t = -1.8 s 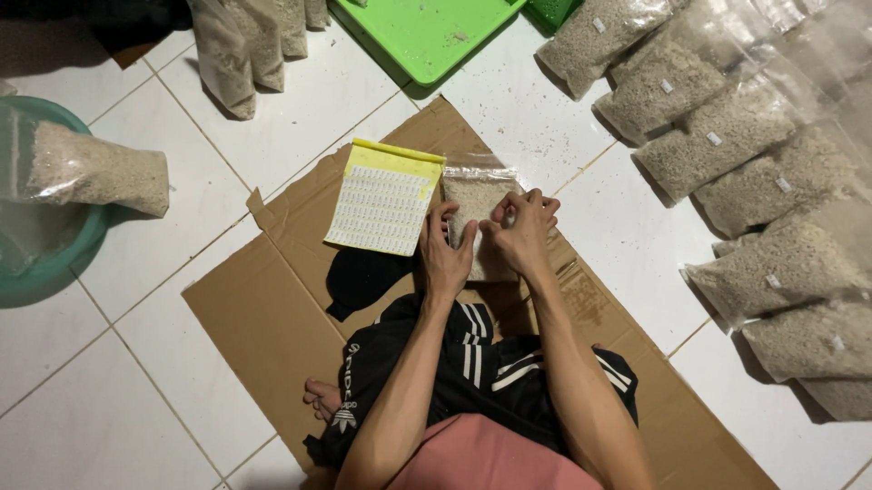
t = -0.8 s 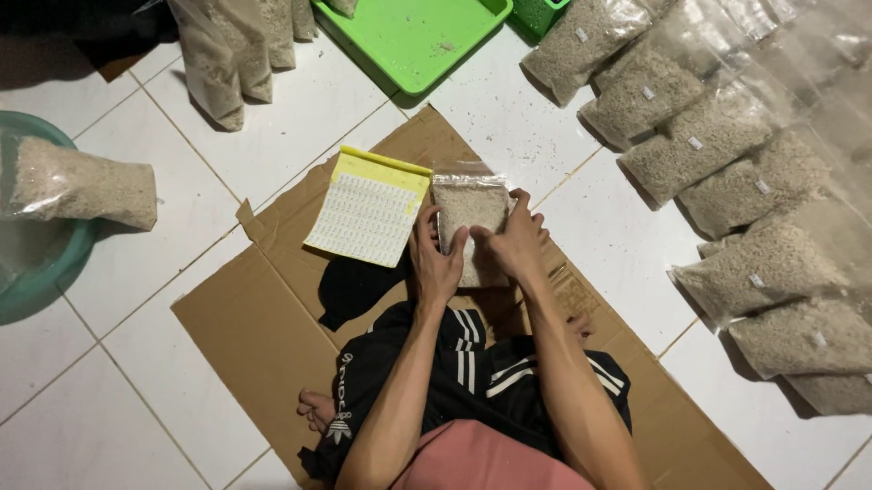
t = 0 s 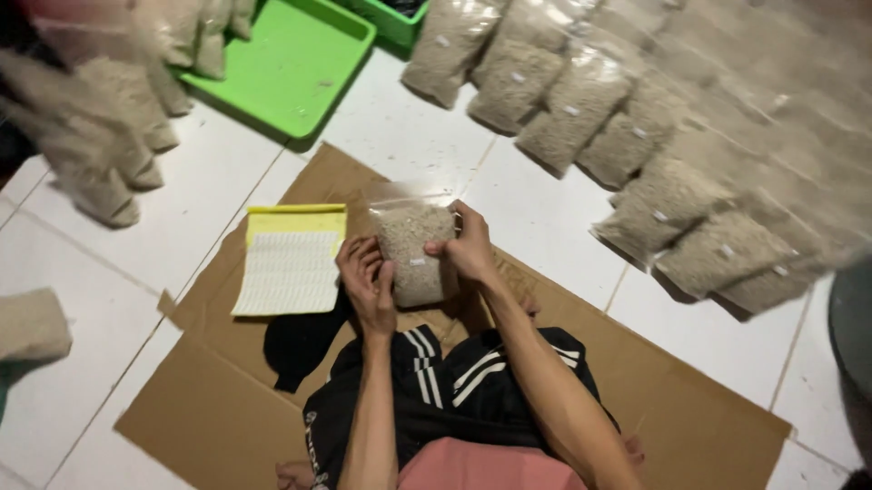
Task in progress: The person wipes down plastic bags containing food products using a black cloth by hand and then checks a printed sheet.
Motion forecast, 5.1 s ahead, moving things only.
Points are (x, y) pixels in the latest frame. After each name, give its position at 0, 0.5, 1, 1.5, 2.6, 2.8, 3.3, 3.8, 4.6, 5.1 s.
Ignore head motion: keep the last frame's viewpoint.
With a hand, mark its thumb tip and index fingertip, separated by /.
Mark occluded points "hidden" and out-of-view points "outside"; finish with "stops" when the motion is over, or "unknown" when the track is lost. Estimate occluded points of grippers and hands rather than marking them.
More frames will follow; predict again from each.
clear bag of grains with white label: (416, 248) (609, 160) (613, 161) (599, 161) stops
clear bag of grains without label: (169, 27) (169, 27) (169, 27) (169, 27) (169, 27) (169, 27) (152, 6) (197, 16) (404, 250) (397, 236)
left hand: (390, 258)/(356, 237) (402, 257)/(378, 236) (385, 274)/(378, 248) (372, 266)/(363, 248) (342, 257)/(338, 239) (331, 261)/(325, 245) (303, 252)/(303, 245) (325, 248)/(322, 249) (367, 258)/(368, 245) (396, 250)/(367, 238)
right hand: (420, 247)/(439, 214) (605, 162)/(664, 138) (634, 170)/(706, 135) (644, 180)/(697, 143) (454, 162)/(456, 149) (343, 118)/(336, 107) outside (245, 1)/(248, 9) (437, 205)/(433, 217) (344, 308)/(303, 271)

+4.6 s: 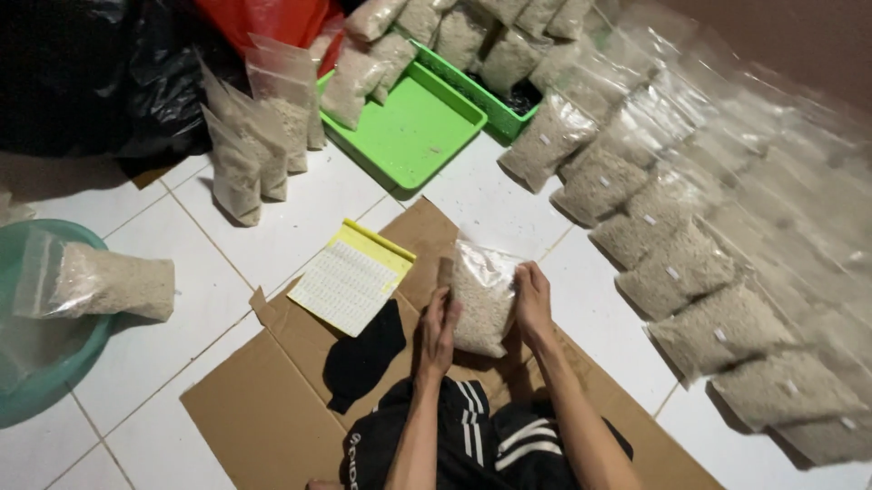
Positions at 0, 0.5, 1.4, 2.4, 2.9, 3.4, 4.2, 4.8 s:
clear bag of grains without label: (484, 297) (480, 282) (467, 288) (482, 267) (550, 246) (595, 243) (562, 258) (607, 251)
black cloth: (362, 357) (362, 357) (460, 260) (469, 282) (531, 273) (580, 238) (568, 225) (570, 247)
left hand: (457, 295)/(453, 284) (480, 295)/(450, 277) (456, 324)/(447, 309) (478, 291)/(452, 278) (566, 302)/(563, 261) (615, 258)/(613, 215) (605, 253)/(611, 223) (564, 257)/(588, 226)
right hand: (522, 264)/(515, 274) (426, 334)/(403, 291) (485, 301)/(484, 264) (514, 280)/(490, 263) (600, 262)/(551, 244) (657, 275)/(600, 239) (629, 271)/(577, 237) (636, 272)/(595, 239)

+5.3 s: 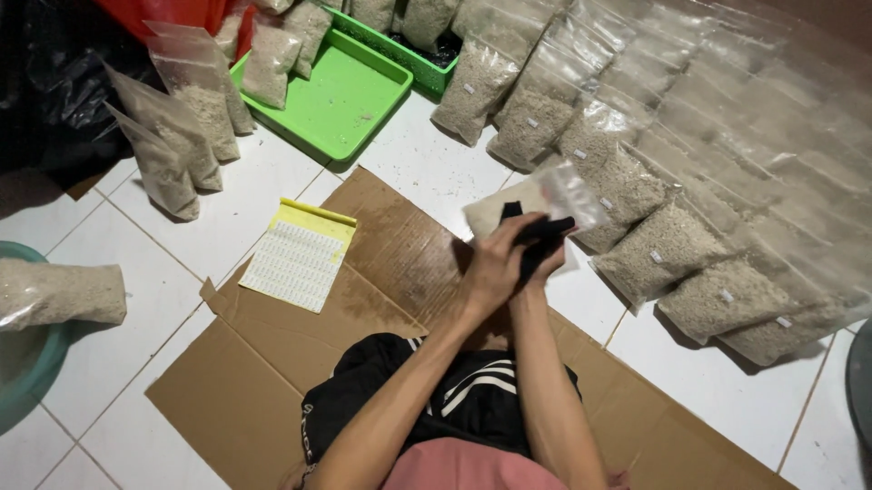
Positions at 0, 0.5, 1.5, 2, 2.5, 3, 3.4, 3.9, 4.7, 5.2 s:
clear bag of grains without label: (531, 207) (544, 210) (564, 217) (579, 224) (569, 222) (571, 217) (513, 196) (502, 196) (487, 203) (425, 252)
black cloth: (535, 237) (455, 219) (486, 184) (471, 215) (435, 269) (435, 221) (468, 184) (470, 227) (468, 264) (347, 273)
left hand: (521, 244)/(536, 215) (442, 221)/(432, 212) (482, 171)/(479, 158) (462, 205)/(461, 193) (458, 273)/(455, 252) (432, 225)/(420, 206) (466, 201)/(483, 174) (467, 248)/(495, 222) (449, 261)/(456, 240) (322, 273)/(311, 286)
right hand: (560, 209)/(537, 192) (532, 212)/(526, 205) (524, 198)/(535, 213) (545, 203)/(540, 212) (531, 200)/(531, 212) (536, 197)/(541, 208) (499, 199)/(482, 205) (541, 218)/(485, 202) (535, 208)/(485, 204) (449, 243)/(439, 238)

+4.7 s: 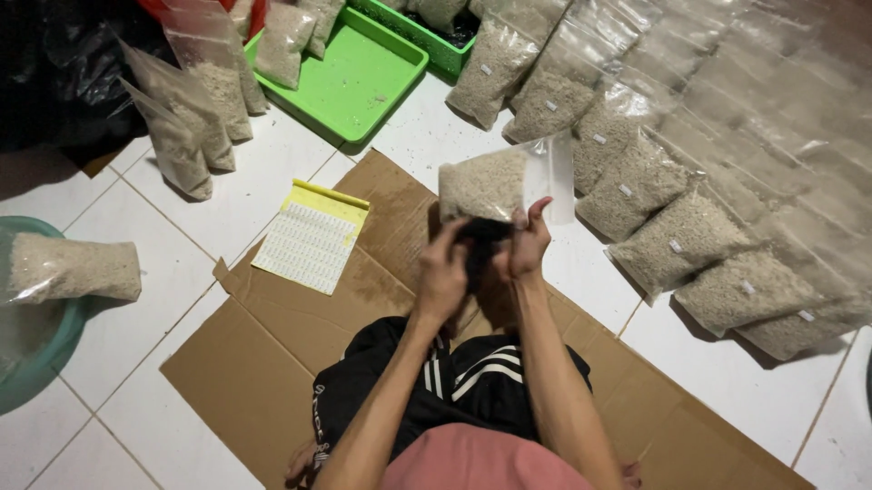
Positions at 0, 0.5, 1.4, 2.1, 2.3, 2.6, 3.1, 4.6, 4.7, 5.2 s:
clear bag of grains without label: (501, 182) (435, 233) (433, 240) stops
black cloth: (480, 245) (356, 253) (482, 194) (589, 132) (577, 136) (582, 152) (471, 206) (433, 225) (434, 228) (435, 235)
left hand: (460, 242)/(467, 221) (331, 252)/(319, 265) (457, 194)/(458, 168) (351, 240)/(367, 227) (374, 236)/(388, 226) (386, 235)/(396, 226) (474, 243)/(445, 203) (370, 201)/(366, 178) (379, 213)/(377, 192) (373, 224)/(381, 213)
right hand: (550, 189)/(498, 185) (460, 224)/(450, 220) (468, 213)/(479, 186) (599, 134)/(595, 113) (609, 127)/(596, 113) (586, 126)/(592, 115) (500, 210)/(475, 173) (493, 199)/(486, 179) (489, 205)/(482, 188) (489, 219)/(485, 207)

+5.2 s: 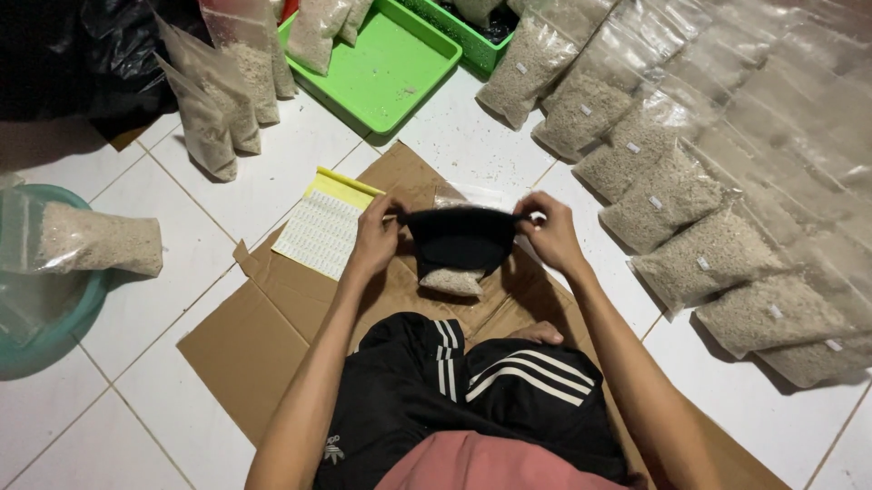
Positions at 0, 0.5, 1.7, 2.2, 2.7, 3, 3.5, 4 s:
clear bag of grains without label: (454, 275) (454, 275) (454, 275) (454, 275) (457, 245) (456, 236) stops
black cloth: (461, 238) (458, 256) (466, 235) (467, 242) (460, 243) (452, 232) (461, 248) (437, 227)
left hand: (399, 222)/(408, 212) (390, 264)/(409, 261) (474, 248)/(457, 226) (448, 240)/(429, 219) (427, 253)/(425, 251) (438, 265)/(429, 250) (444, 286)/(429, 257) (439, 299)/(423, 261)
right hand: (515, 225)/(513, 213) (515, 282)/(510, 273) (473, 237)/(472, 202) (462, 229)/(470, 200) (467, 259)/(475, 246) (436, 248)/(433, 223) (445, 283)/(437, 248) (428, 260)/(419, 227)

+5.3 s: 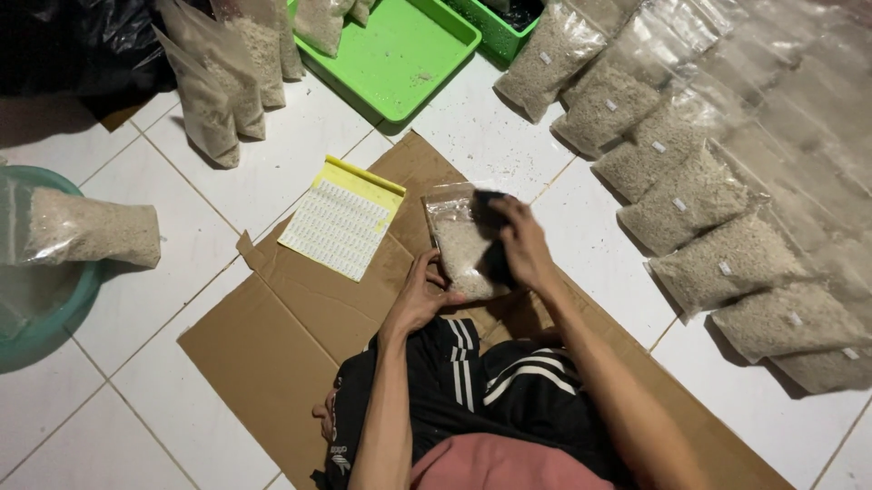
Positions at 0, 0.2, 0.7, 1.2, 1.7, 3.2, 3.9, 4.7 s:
clear bag of grains without label: (465, 244) (466, 246) (484, 235) (484, 222) (537, 202) (406, 203) (435, 206) (434, 205)
black cloth: (493, 231) (525, 209) (553, 229) (545, 225) (527, 264) (441, 224) (450, 227) (445, 222)
left hand: (466, 301)/(438, 255) (464, 302)/(436, 254) (511, 264)/(460, 218) (489, 247)/(458, 201) (511, 222)/(477, 157) (419, 242)/(404, 231) (401, 243)/(416, 218) (398, 250)/(411, 224)
right hand: (502, 231)/(491, 206) (550, 206)/(540, 185) (590, 223)/(577, 222) (568, 223)/(561, 208) (535, 218)/(511, 193) (426, 279)/(421, 225) (443, 274)/(426, 238) (436, 271)/(421, 234)

